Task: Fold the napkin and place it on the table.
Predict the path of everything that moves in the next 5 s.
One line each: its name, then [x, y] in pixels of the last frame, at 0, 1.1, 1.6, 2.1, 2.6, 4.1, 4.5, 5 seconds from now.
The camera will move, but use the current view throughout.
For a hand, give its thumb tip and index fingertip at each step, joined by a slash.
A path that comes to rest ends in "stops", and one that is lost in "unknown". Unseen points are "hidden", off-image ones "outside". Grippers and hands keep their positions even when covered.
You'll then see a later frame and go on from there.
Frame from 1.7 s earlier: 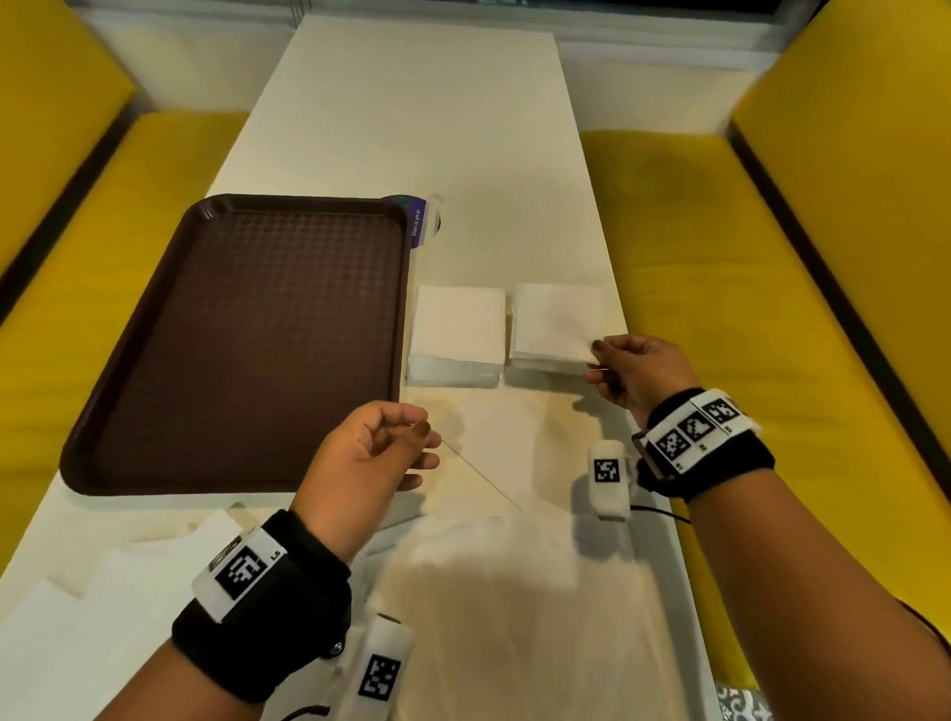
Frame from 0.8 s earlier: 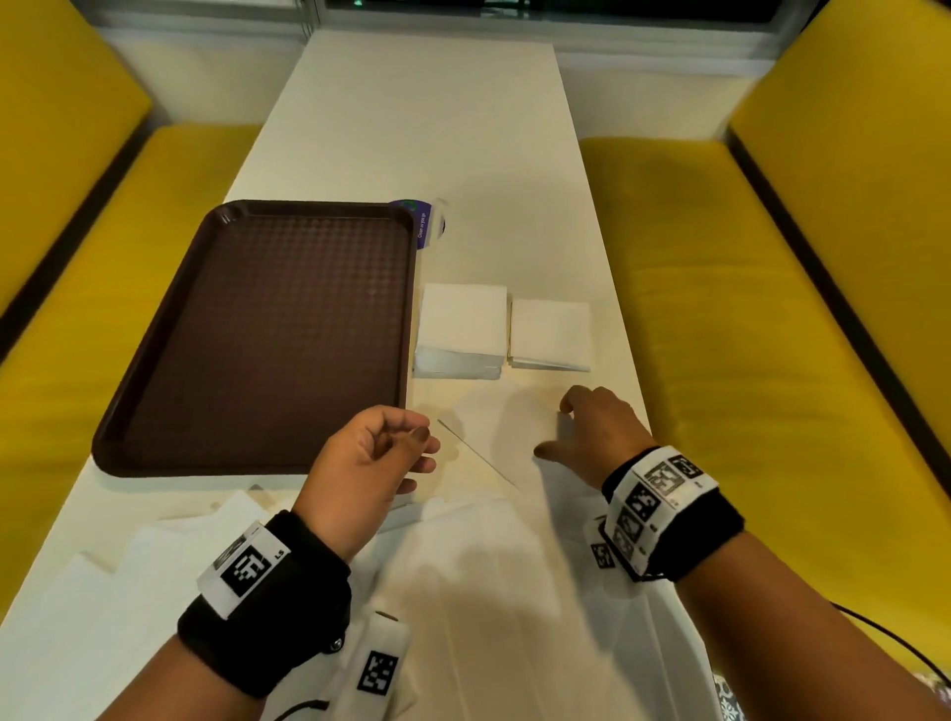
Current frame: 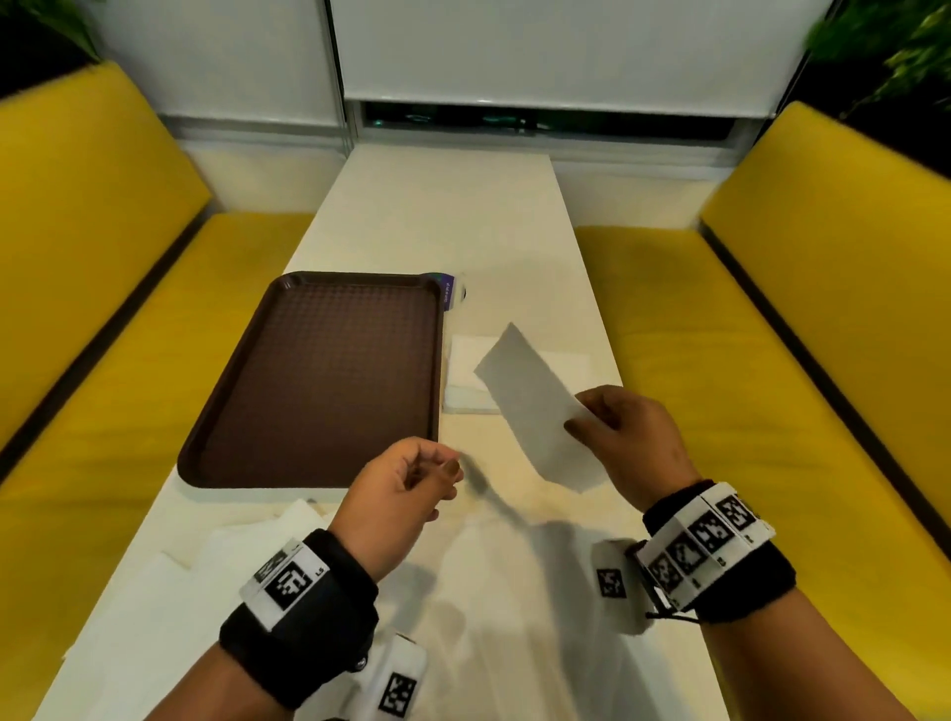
white paper napkin: [538, 407] [402, 383] [343, 358] [340, 377] [384, 429] [575, 330] [580, 351] [558, 371]
left hand: [448, 462]/[456, 461] [349, 305]/[349, 229] [288, 282]/[310, 285] [297, 304]/[296, 286] [373, 328]/[370, 310] [528, 346]/[528, 339] [494, 353]/[495, 348] [485, 355]/[486, 353]
right hand: [571, 416]/[565, 410] [472, 296]/[459, 305] [405, 337]/[438, 357] [387, 336]/[439, 285] [403, 330]/[412, 328] [605, 360]/[611, 358] [602, 377]/[607, 374] [581, 388]/[592, 388]

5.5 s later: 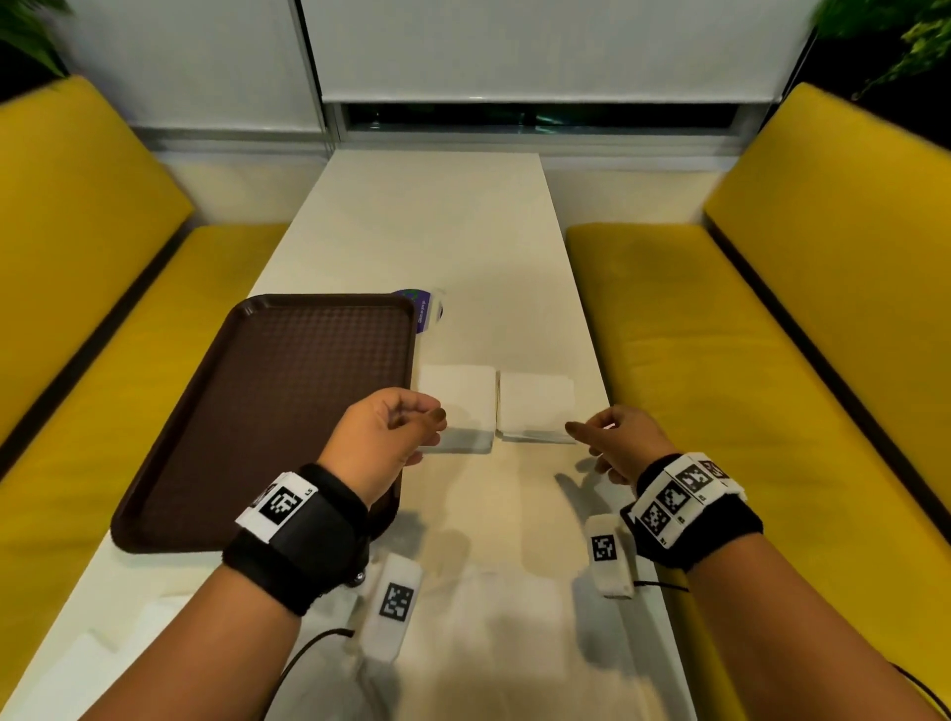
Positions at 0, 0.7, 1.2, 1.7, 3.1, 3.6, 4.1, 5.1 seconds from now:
white paper napkin: hidden hidden hidden outside [338, 636] [350, 584] [356, 582] [362, 539]
left hand: [436, 412]/[439, 408] [380, 681]/[377, 650] outside/[351, 675] [357, 694]/[356, 659] [266, 561]/[322, 551] [306, 524]/[337, 497] [292, 518]/[325, 505] [339, 558]/[363, 520]
right hand: [567, 423]/[586, 432] [471, 706]/[504, 684] [458, 718]/[494, 697] [483, 661]/[500, 695] [396, 536]/[398, 590] [418, 578]/[432, 602] [421, 574]/[438, 599] [406, 513]/[427, 475]

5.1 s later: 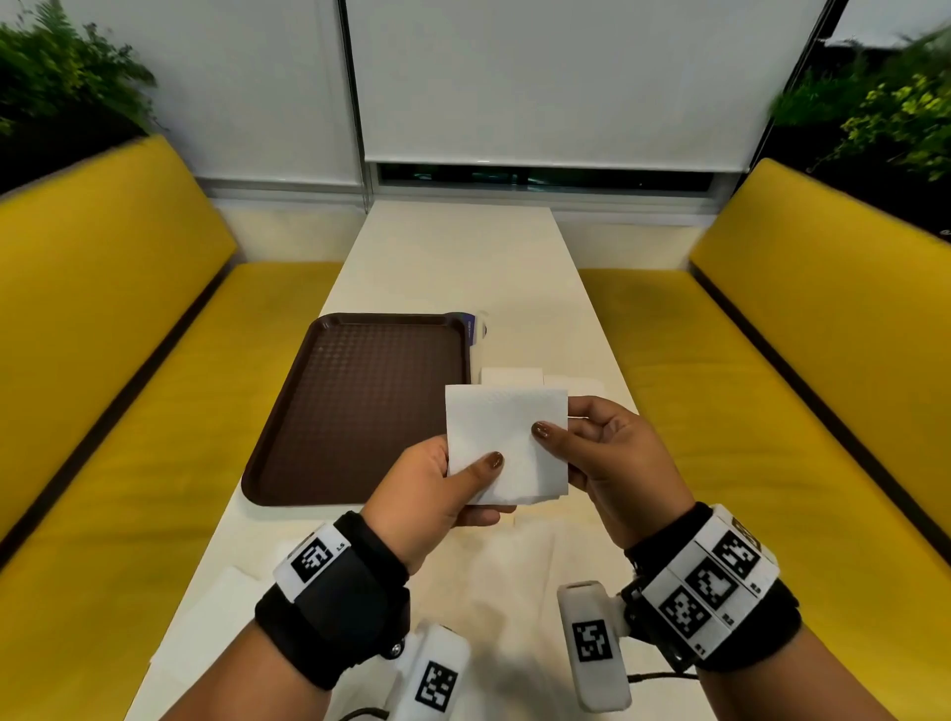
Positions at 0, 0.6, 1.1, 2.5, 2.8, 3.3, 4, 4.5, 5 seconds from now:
white paper napkin: [507, 444] [518, 461] [521, 469] [522, 475] [561, 472] [598, 438] [588, 383] [575, 399] [579, 399]
left hand: [499, 450]/[503, 435] [501, 481]/[503, 449] [501, 495]/[508, 456] [503, 420]/[509, 426] [539, 424]/[543, 416] [574, 424]/[572, 428] [516, 419]/[519, 422] [512, 431]/[516, 435] [511, 438]/[516, 443]
right hand: [540, 423]/[545, 405] [531, 413]/[532, 403] [538, 411]/[537, 405] [611, 423]/[608, 425] [601, 447]/[589, 452] [630, 419]/[626, 424] [620, 400]/[622, 398] [604, 413]/[611, 412] [606, 419]/[619, 419]

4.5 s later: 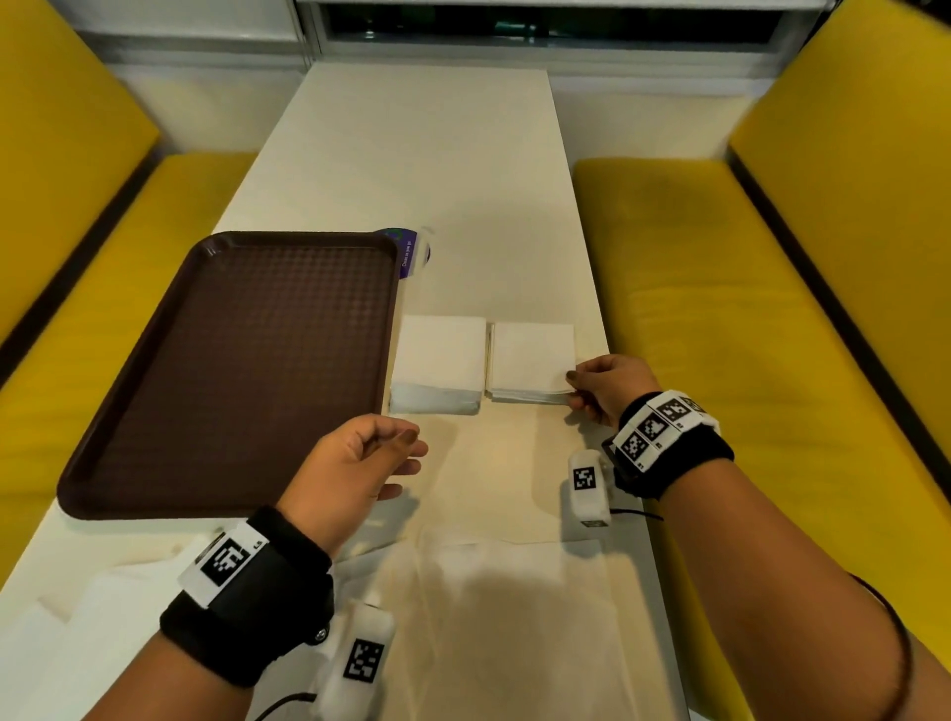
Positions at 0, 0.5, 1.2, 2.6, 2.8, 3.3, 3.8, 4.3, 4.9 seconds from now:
white paper napkin: hidden hidden hidden [326, 626] [313, 659] [273, 676] [302, 672] [297, 646] [297, 639]
left hand: [409, 429]/[418, 431] [396, 449]/[404, 455] [306, 628]/[303, 622] [258, 568]/[241, 497] [259, 612]/[248, 532] [195, 628]/[188, 610] [239, 613]/[282, 575] [249, 647]/[263, 564] [253, 657]/[283, 591]
right hand: [567, 379]/[575, 378] [555, 403]/[576, 402] [479, 624]/[505, 551] [397, 604]/[449, 525] [391, 595]/[405, 550] [362, 589]/[358, 613] [357, 582]/[361, 590] [354, 618]/[355, 609] [327, 615]/[351, 548]

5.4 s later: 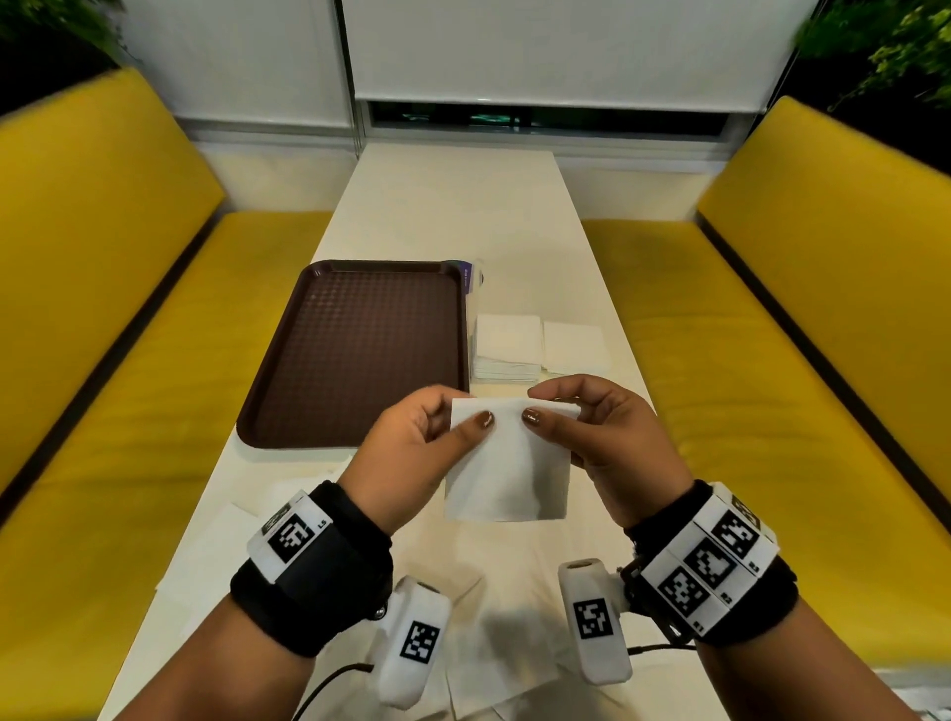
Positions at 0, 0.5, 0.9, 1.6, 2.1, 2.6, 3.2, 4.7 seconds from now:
white paper napkin: [510, 459] [525, 465] [529, 456] [566, 430] [576, 398] [577, 349] [572, 347] [571, 345]
left hand: [481, 419]/[486, 409] [507, 400]/[507, 404] [516, 390]/[521, 394] [527, 374]/[527, 381] [552, 397]/[553, 393] [527, 369]/[529, 368] [511, 372]/[513, 376] [421, 539]/[414, 516]
right hand: [529, 416]/[535, 400] [530, 406]/[527, 409] [577, 404]/[574, 407] [598, 398]/[584, 399] [605, 370]/[595, 370] [608, 367]/[612, 368] [596, 352]/[600, 353] [509, 544]/[533, 520]

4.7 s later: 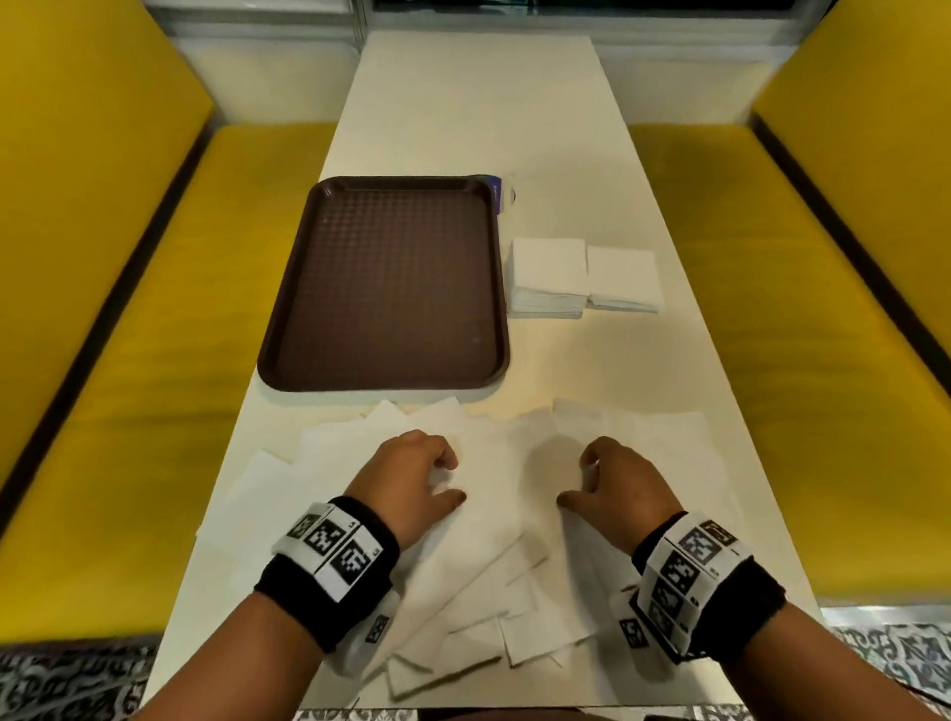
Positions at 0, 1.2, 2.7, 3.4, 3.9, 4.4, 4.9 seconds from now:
white paper napkin: hidden [600, 413] [556, 387] [546, 359] [530, 355] [545, 389] [564, 403]
left hand: [465, 488]/[456, 465] [514, 415]/[494, 376] [503, 343]/[521, 343] [484, 327]/[506, 321] [470, 326]/[482, 301] [502, 332]/[511, 301] [546, 334]/[547, 322]
right hand: [558, 492]/[582, 467] [637, 376]/[633, 381] [628, 313]/[612, 329] [599, 353]/[609, 366] [575, 353]/[590, 340] [553, 326]/[560, 305] [565, 335]/[558, 338]

